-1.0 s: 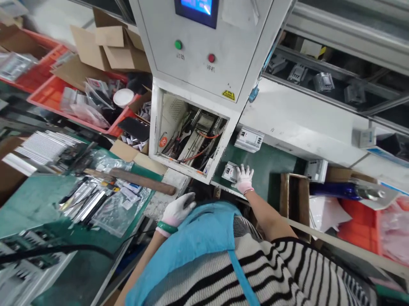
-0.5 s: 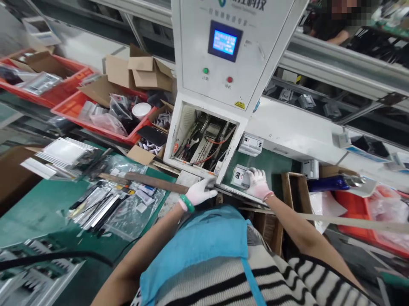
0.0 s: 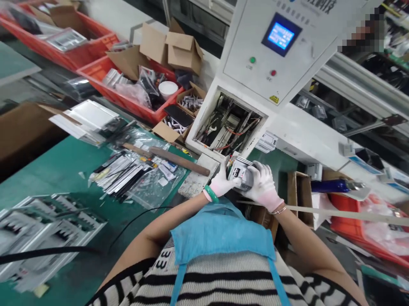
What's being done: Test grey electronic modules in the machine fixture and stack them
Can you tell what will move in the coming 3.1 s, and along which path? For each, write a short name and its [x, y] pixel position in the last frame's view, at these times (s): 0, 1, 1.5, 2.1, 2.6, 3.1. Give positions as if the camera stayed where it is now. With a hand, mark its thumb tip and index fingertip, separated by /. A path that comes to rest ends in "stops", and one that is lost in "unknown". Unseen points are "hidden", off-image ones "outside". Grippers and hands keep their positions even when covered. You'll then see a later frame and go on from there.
grey electronic module: [242, 173] [176, 190] [163, 210] [136, 240] [148, 233] [135, 232]
wooden-handled hammer: [135, 150] [135, 150] [135, 150] [135, 150] [127, 146] [135, 194]
left hand: [242, 180]/[229, 156] [155, 193]/[158, 176] [125, 225]/[145, 201] [133, 250]/[136, 242] [142, 242]/[145, 232] [123, 244]/[136, 227]
right hand: [241, 188]/[247, 168] [197, 191]/[209, 165] [175, 201]/[169, 192] [139, 161]/[141, 159] [128, 152]/[135, 147] [137, 207]/[138, 197]

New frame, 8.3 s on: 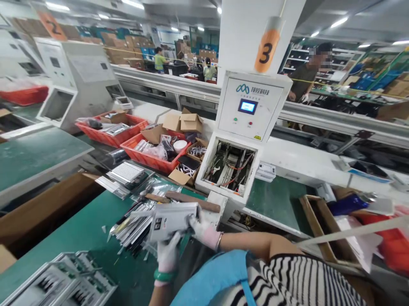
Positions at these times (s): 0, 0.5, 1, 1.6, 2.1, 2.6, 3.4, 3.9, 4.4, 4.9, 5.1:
grey electronic module: [174, 220] [228, 185] [216, 199] [143, 295] [146, 279] [157, 277] [158, 266] [158, 264] [158, 270] [153, 270] [140, 277]
wooden-handled hammer: [155, 198] [155, 198] [155, 198] [155, 198] [151, 197] [159, 212] [172, 263] [176, 238] [174, 232] [150, 191] [153, 199]
left hand: [181, 230]/[172, 223] [221, 209]/[199, 178] [214, 212]/[195, 195] outside [164, 277]/[149, 273] [174, 277]/[140, 296] [171, 273]/[148, 280] [171, 273]/[149, 281] [171, 273]/[148, 284] [168, 272]/[150, 262] [151, 280]/[137, 271]
right hand: [189, 218]/[191, 204] [245, 175]/[237, 169] unknown

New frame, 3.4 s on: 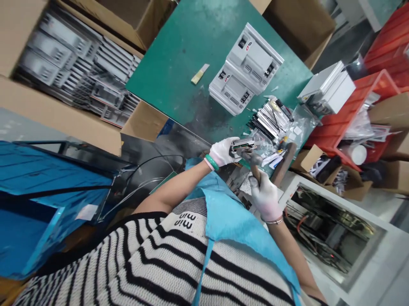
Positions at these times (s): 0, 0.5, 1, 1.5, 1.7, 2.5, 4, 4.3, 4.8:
grey electronic module: [247, 147] [247, 146] [242, 146] [246, 143] [246, 134] [232, 155] [211, 156] [216, 149] [211, 151]
wooden-handled hammer: [256, 169] [269, 168] [272, 165] [307, 125] [293, 128] stops
left hand: [240, 158]/[238, 138] [239, 158]/[237, 139] [238, 158]/[235, 138] [241, 156]/[252, 140] [241, 144]/[249, 130] [226, 140]/[227, 138] [199, 144]/[200, 138] [204, 138]/[208, 136] [199, 141]/[204, 140]
right hand: [253, 177]/[254, 171] [264, 176]/[265, 170] [271, 172]/[267, 170] [303, 130]/[309, 128] [305, 127]/[311, 125] [254, 182]/[275, 166] [247, 107]/[244, 108] [261, 130]/[258, 126] [247, 160]/[247, 158]

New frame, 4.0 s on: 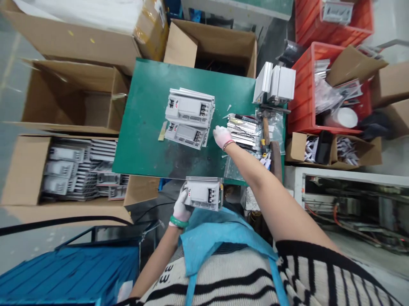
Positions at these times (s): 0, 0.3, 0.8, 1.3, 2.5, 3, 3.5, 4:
grey electronic module: [204, 193] [205, 184] [203, 187] [205, 191] [219, 190] [230, 191] [252, 191] [268, 196]
left hand: [188, 189]/[187, 182] [189, 182]/[193, 177] [187, 186]/[192, 181] [188, 188]/[192, 184] [204, 183]/[204, 175] [213, 178]/[214, 167] [236, 172]/[240, 164] [261, 179]/[262, 167]
right hand: [215, 134]/[215, 135] [226, 156]/[223, 153] [239, 179]/[239, 177] [233, 171]/[232, 171] [242, 188]/[239, 187] [254, 194]/[257, 185] [289, 209]/[283, 192] [301, 221]/[292, 204]

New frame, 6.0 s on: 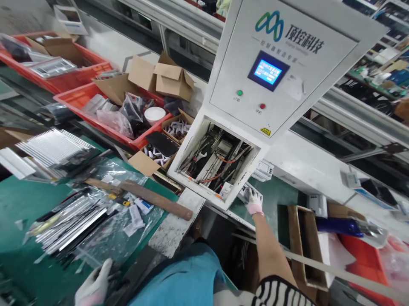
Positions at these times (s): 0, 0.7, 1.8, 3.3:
grey electronic module: [247, 194] [250, 193] [248, 225] [171, 218]
right hand: [247, 204]/[250, 189] [247, 204]/[254, 190] [244, 237]/[244, 222] [155, 275]/[170, 228]

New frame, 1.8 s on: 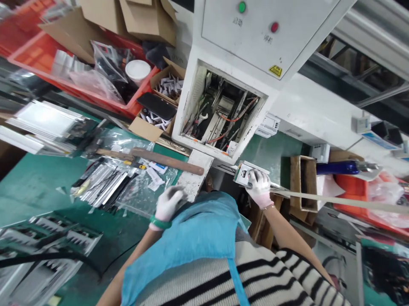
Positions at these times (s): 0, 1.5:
grey electronic module: [251, 176] [183, 177]
left hand: [183, 192]/[182, 188] [142, 205]/[142, 188]
right hand: [249, 182]/[249, 172] [179, 210]/[183, 178]

